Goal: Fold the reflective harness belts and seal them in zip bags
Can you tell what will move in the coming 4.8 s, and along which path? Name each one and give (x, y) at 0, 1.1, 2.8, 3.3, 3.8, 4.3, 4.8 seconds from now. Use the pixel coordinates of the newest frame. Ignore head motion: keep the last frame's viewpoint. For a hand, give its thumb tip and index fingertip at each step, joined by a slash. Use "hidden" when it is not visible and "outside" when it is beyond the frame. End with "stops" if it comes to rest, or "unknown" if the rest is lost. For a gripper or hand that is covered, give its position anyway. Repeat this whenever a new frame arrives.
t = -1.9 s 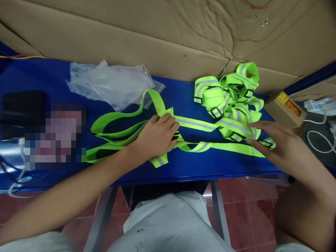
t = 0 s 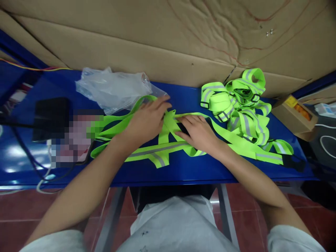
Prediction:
neon green reflective harness belt: (169, 132) (170, 142) (173, 133) (178, 136) (195, 149) (193, 140) (188, 142)
left hand: (160, 115)/(170, 107) (181, 122)/(185, 119) (120, 80)/(123, 73) unknown
right hand: (177, 132)/(176, 122) (184, 129)/(182, 120) (278, 162)/(287, 160) (321, 177)/(335, 166) outside (216, 124)/(200, 108) (203, 130)/(188, 115)

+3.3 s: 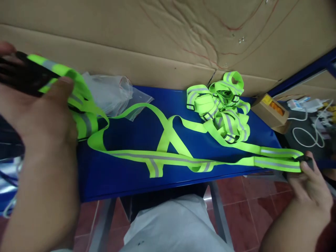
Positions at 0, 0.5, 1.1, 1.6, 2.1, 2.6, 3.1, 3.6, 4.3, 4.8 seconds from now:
neon green reflective harness belt: (168, 139) (181, 152) (179, 143) (175, 146) (185, 71) (174, 95) (180, 96) (182, 88) (199, 84) (178, 95)
right hand: (293, 164)/(303, 154) (311, 150)/(331, 135) (201, 126)/(183, 113) (189, 132)/(173, 120) (216, 56)/outside (212, 72)/(192, 62) (206, 56)/(208, 54) (200, 79)/(191, 62) (223, 43)/(229, 25) (209, 80)/(188, 49)

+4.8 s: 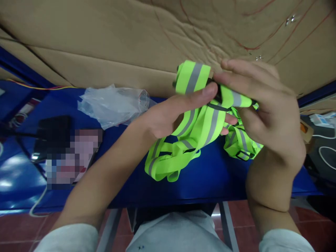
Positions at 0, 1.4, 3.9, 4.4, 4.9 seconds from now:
neon green reflective harness belt: (200, 118) (121, 53) (199, 114) (209, 96) (233, 79)
right hand: (231, 103)/(214, 79) (173, 115)/(172, 115) (217, 121)/(211, 71) (210, 105)/(224, 82) (237, 95)/(259, 46)

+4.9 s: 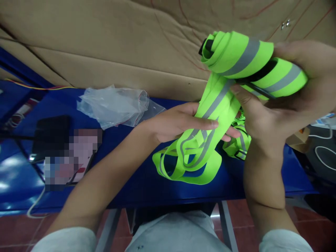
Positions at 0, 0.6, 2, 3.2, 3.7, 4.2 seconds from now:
neon green reflective harness belt: (231, 80) (194, 101) (206, 96) (210, 86) (168, 54) (170, 57)
left hand: (227, 125)/(237, 124) (211, 78)/(221, 94) (214, 111)/(213, 97) (196, 71)/(219, 74) unknown
right hand: (234, 95)/(255, 49) (218, 117)/(208, 89) (220, 107)/(222, 64) (211, 104)/(237, 35) (197, 108)/(193, 104) (191, 112)/(190, 87)

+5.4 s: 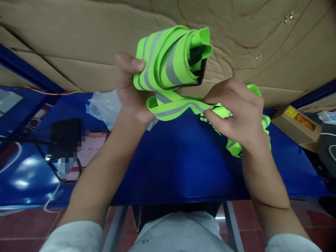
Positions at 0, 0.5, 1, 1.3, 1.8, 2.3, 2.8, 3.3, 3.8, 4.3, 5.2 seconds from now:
neon green reflective harness belt: (171, 64) (187, 67) (152, 44) (161, 48) (202, 100) (214, 93) (215, 88) (192, 94) (211, 108) (204, 140) (199, 148)
right hand: (206, 107)/(197, 106) (228, 86)/(227, 85) (195, 113)/(194, 81) (193, 108)/(188, 86) (201, 115)/(203, 87) (211, 98)/(209, 85) (214, 88)/(212, 77) (198, 100)/(186, 79) (212, 120)/(211, 83) (198, 139)/(197, 134) (193, 147)/(195, 130)

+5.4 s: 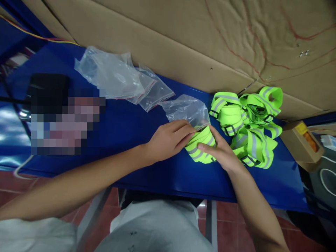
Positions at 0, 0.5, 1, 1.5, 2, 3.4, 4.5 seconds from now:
neon green reflective harness belt: (202, 145) (205, 140) (211, 138) (201, 139) (208, 135) (197, 121) (193, 124)
clear plastic zip bag: (187, 112) (203, 111) (210, 115) (203, 105) (203, 109) (191, 110) (193, 125)
left hand: (193, 135)/(196, 134) (183, 129)/(189, 125) (192, 137)/(187, 125) (180, 127)/(181, 121) (189, 137)/(187, 138) (202, 132)/(203, 123) (204, 143)/(212, 150)
right hand: (196, 146)/(200, 124) (204, 138)/(205, 127) (206, 135)/(211, 122) (195, 140)/(205, 128) (206, 132)/(208, 126) (203, 135)/(205, 129) (203, 144)/(210, 122)

